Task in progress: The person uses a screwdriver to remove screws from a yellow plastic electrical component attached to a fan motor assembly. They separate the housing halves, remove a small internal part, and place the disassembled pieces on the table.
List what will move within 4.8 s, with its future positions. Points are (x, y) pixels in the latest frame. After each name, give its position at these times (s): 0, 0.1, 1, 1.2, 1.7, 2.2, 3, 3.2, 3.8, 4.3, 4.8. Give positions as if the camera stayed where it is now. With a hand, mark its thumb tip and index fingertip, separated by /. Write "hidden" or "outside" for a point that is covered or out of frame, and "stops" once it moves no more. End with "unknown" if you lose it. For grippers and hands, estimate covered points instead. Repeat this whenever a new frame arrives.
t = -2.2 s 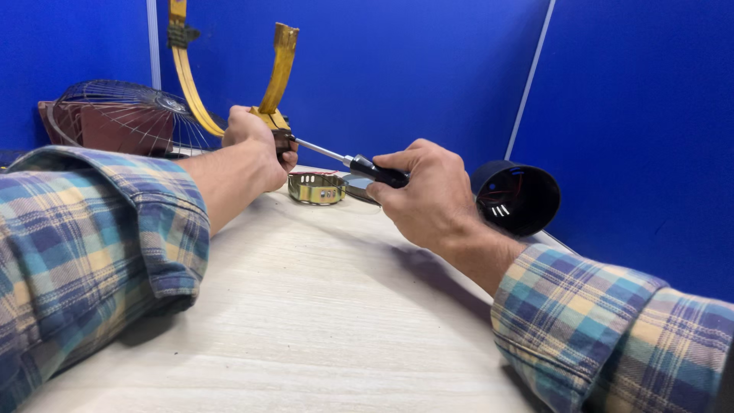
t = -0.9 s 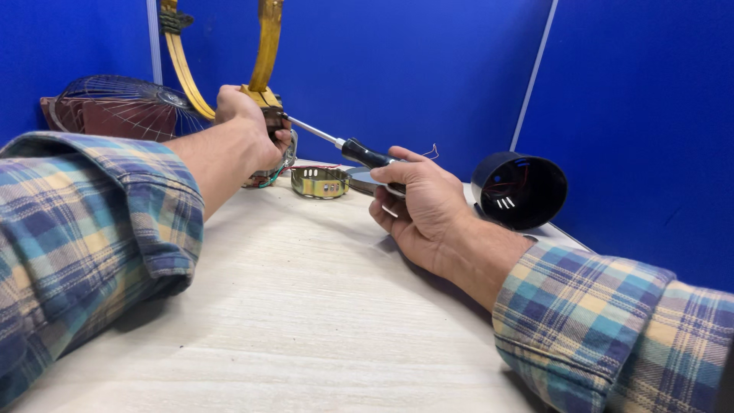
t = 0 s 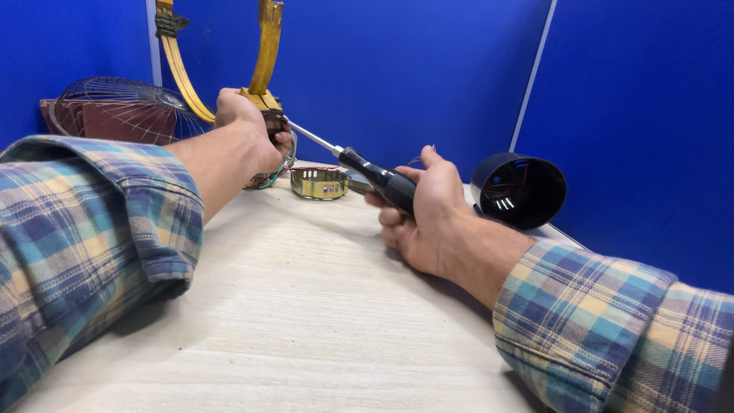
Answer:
yellow U-shaped fan bracket: (260, 101) (258, 102) (261, 99) (272, 101) (273, 101) (274, 105) (274, 108) (278, 110) (285, 107) (271, 105) (266, 97)
black-handled screwdriver: (360, 165) (355, 167) (359, 168) (358, 183) (362, 180) (324, 210) (356, 183) (345, 185) (351, 183) (364, 155) (345, 148)
small rusty metal plate: (274, 122) (272, 123) (275, 119) (281, 121) (281, 122) (283, 124) (282, 129) (286, 130) (293, 128) (285, 125) (281, 117)
small dark screw: (284, 119) (283, 119) (286, 116) (287, 122) (257, 302) hidden hidden hidden hidden hidden hidden
left hand: (241, 97)/(268, 105) (239, 96)/(263, 105) (240, 94)/(269, 105) (250, 95)/(280, 104) (256, 96)/(280, 107) (250, 104)/(278, 115) (256, 102)/(284, 114) (260, 102)/(288, 115) (267, 97)/(298, 111) (249, 107)/(278, 116) (242, 98)/(273, 109)
right hand: (426, 158)/(387, 177) (395, 165)/(374, 189) (383, 192)/(392, 168) (371, 211)/(364, 191) (375, 198)/(375, 208) (335, 226)/(341, 238) (357, 190)/(357, 206) (346, 191)/(349, 214) (349, 163)/(342, 187) (406, 153)/(385, 167) (362, 155)/(360, 156)

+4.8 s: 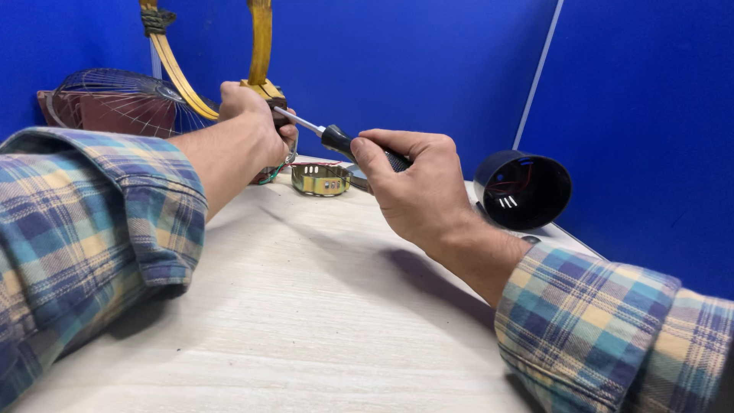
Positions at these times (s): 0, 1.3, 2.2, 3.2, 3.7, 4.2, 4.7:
yellow U-shaped fan bracket: (263, 91) (267, 101) (264, 89) (275, 103) (276, 103) (281, 100) (274, 96)
black-handled screwdriver: (342, 142) (346, 173) (357, 156) (360, 164) (351, 160) (359, 160) (366, 154)
small rusty metal plate: (278, 111) (280, 122) (280, 111) (287, 124) (288, 125) (294, 120) (287, 116)
left hand: (238, 92)/(270, 103) (245, 95)/(274, 107) (236, 88)/(270, 100) (248, 95)/(280, 112) (246, 96)/(280, 114) (239, 102)/(277, 116) (238, 95)/(277, 109)
right hand: (360, 150)/(357, 151) (370, 166)/(356, 187) (399, 140)/(374, 165) (405, 143)/(369, 159) (365, 171)/(359, 157) (374, 149)/(357, 159) (424, 144)/(397, 155)

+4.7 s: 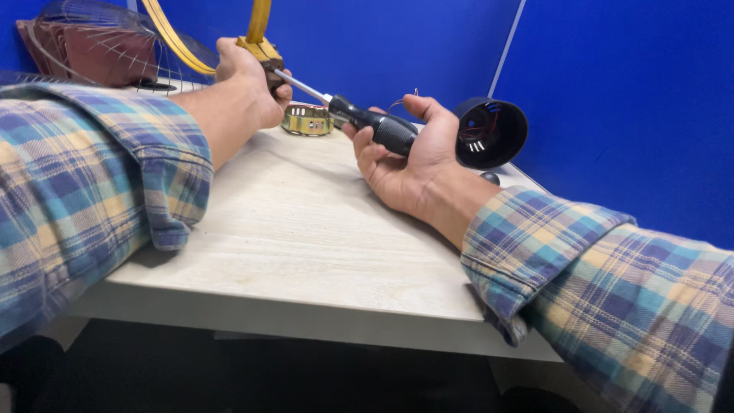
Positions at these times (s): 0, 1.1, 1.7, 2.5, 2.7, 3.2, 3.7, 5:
yellow U-shaped fan bracket: (259, 52) (257, 48) (255, 52) (262, 57) (253, 43) (252, 54) (239, 42) (248, 44)
black-handled screwdriver: (351, 115) (337, 111) (335, 109) (339, 120) (339, 117) (328, 118) (327, 99) (352, 107)
small rusty metal plate: (273, 73) (273, 72) (270, 76) (276, 80) (268, 65) (268, 76) (257, 66) (265, 66)
left hand: (222, 49)/(262, 65) (213, 49)/(252, 66) (225, 48)/(261, 64) (230, 36)/(265, 53) (230, 35)/(264, 51) (226, 37)/(259, 54) (222, 30)/(256, 48) (219, 31)/(255, 50)
right hand: (408, 107)/(382, 117) (344, 121)/(337, 100) (355, 125)/(349, 108) (334, 139)/(350, 103) (393, 100)/(344, 119) (348, 112)/(350, 122) (354, 105)/(350, 103) (393, 91)/(375, 123)

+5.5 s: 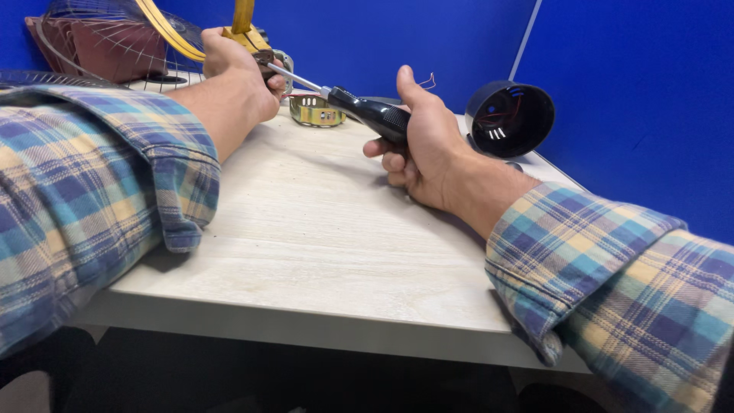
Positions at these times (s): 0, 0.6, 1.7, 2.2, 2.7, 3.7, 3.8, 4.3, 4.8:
yellow U-shaped fan bracket: (247, 41) (244, 69) (250, 74) (247, 87) (254, 85) (288, 85) (292, 85) (304, 82) (310, 86)
black-handled screwdriver: (347, 102) (337, 130) (342, 141) (347, 150) (353, 144) (369, 167) (372, 165) (372, 172) (379, 174)
small rusty metal plate: (265, 63) (255, 99) (262, 100) (262, 115) (268, 112) (298, 111) (301, 110) (313, 109) (317, 114)
left hand: (220, 25)/(255, 42) (219, 51)/(257, 72) (227, 58)/(260, 78) (221, 73)/(255, 96) (228, 71)/(260, 94) (265, 66)/(292, 87) (269, 65)/(294, 86) (280, 60)/(303, 76) (285, 60)/(307, 77)
right hand: (400, 71)/(373, 117) (350, 143)/(355, 152) (355, 151)/(361, 172) (363, 166)/(364, 178) (375, 136)/(362, 151) (328, 142)/(334, 148) (329, 142)/(336, 148) (312, 131)/(323, 133) (312, 121)/(321, 131)

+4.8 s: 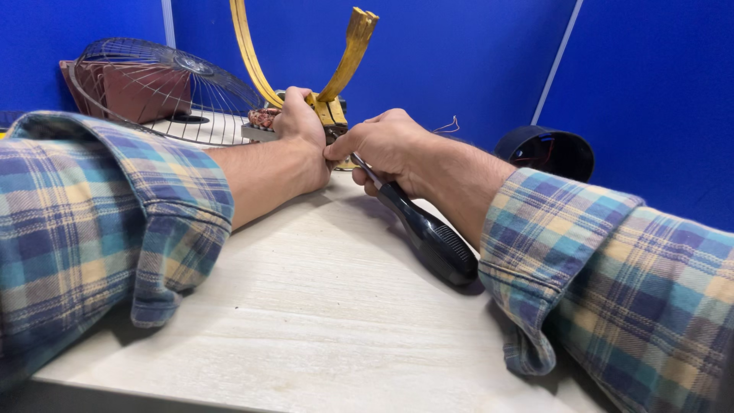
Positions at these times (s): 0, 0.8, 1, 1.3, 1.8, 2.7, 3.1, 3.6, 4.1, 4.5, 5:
yellow U-shaped fan bracket: (328, 111) (325, 114) (319, 112) (315, 110) (314, 110) (318, 110) (319, 111) (309, 109) (310, 108) (311, 108) (319, 108)
black-handled screwdriver: (399, 202) (415, 214) (428, 225) (439, 233) (443, 230) (426, 225) (424, 224) (423, 212) (431, 180) (445, 151) (403, 162)
small rusty metal plate: (335, 140) (336, 156) (335, 172) (344, 186) (342, 185) (337, 188) (334, 189) (337, 175) (369, 147) (404, 127) (372, 144)
left hand: (303, 86)/(325, 102) (303, 92)/(323, 112) (296, 91)/(327, 114) (294, 91)/(325, 116) (294, 91)/(324, 116) (297, 91)/(326, 115) (297, 90)/(328, 115) (288, 90)/(319, 114) (288, 92)/(319, 116) (291, 90)/(322, 116) (297, 89)/(325, 115)
right hand: (329, 148)/(338, 157) (341, 140)/(343, 157) (348, 160)/(349, 175) (364, 193)/(366, 199) (367, 183)/(368, 185) (351, 190)/(359, 186) (347, 200)/(347, 192) (389, 200)/(394, 188) (405, 158)/(410, 158) (424, 126)/(431, 137) (385, 134)/(393, 145)

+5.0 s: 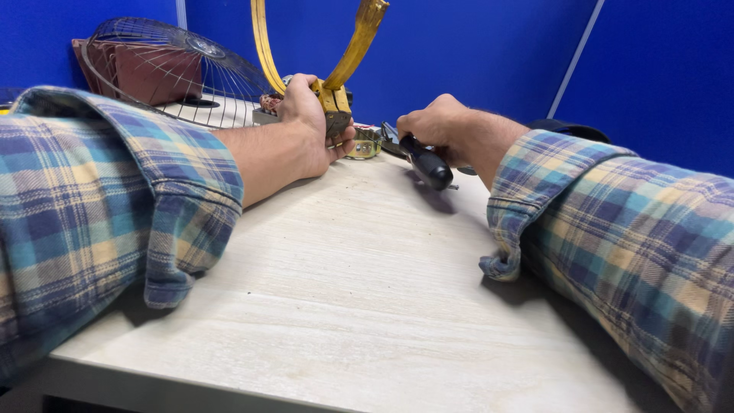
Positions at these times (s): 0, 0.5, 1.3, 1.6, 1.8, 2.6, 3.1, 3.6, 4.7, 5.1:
yellow U-shaped fan bracket: (333, 99) (332, 98) (334, 98) (332, 98) (333, 98) (333, 97) (332, 103) (311, 73) (314, 81) (323, 83)
black-handled screwdriver: (417, 155) (424, 153) (427, 137) (430, 154) (436, 157) (445, 148) (399, 195) (387, 208) (368, 217) (395, 172)
small rusty metal plate: (387, 137) (392, 132) (400, 126) hidden hidden hidden hidden hidden hidden hidden
left hand: (311, 79)/(339, 106) (312, 79)/(341, 104) (312, 78)/(342, 104) (312, 79)/(340, 104) (312, 78)/(340, 105) (312, 77)/(342, 103) (311, 68)/(343, 96) (300, 63)/(333, 79) (308, 51)/(329, 72) (316, 56)/(340, 90)
right hand: (400, 126)/(407, 138) (416, 134)/(411, 152) (423, 110)/(422, 127) (422, 134)/(418, 144) (425, 140)/(409, 138) (425, 134)/(408, 136) (377, 166)/(362, 147) (359, 191)/(357, 180) (346, 213)/(373, 209) (373, 148)/(378, 157)

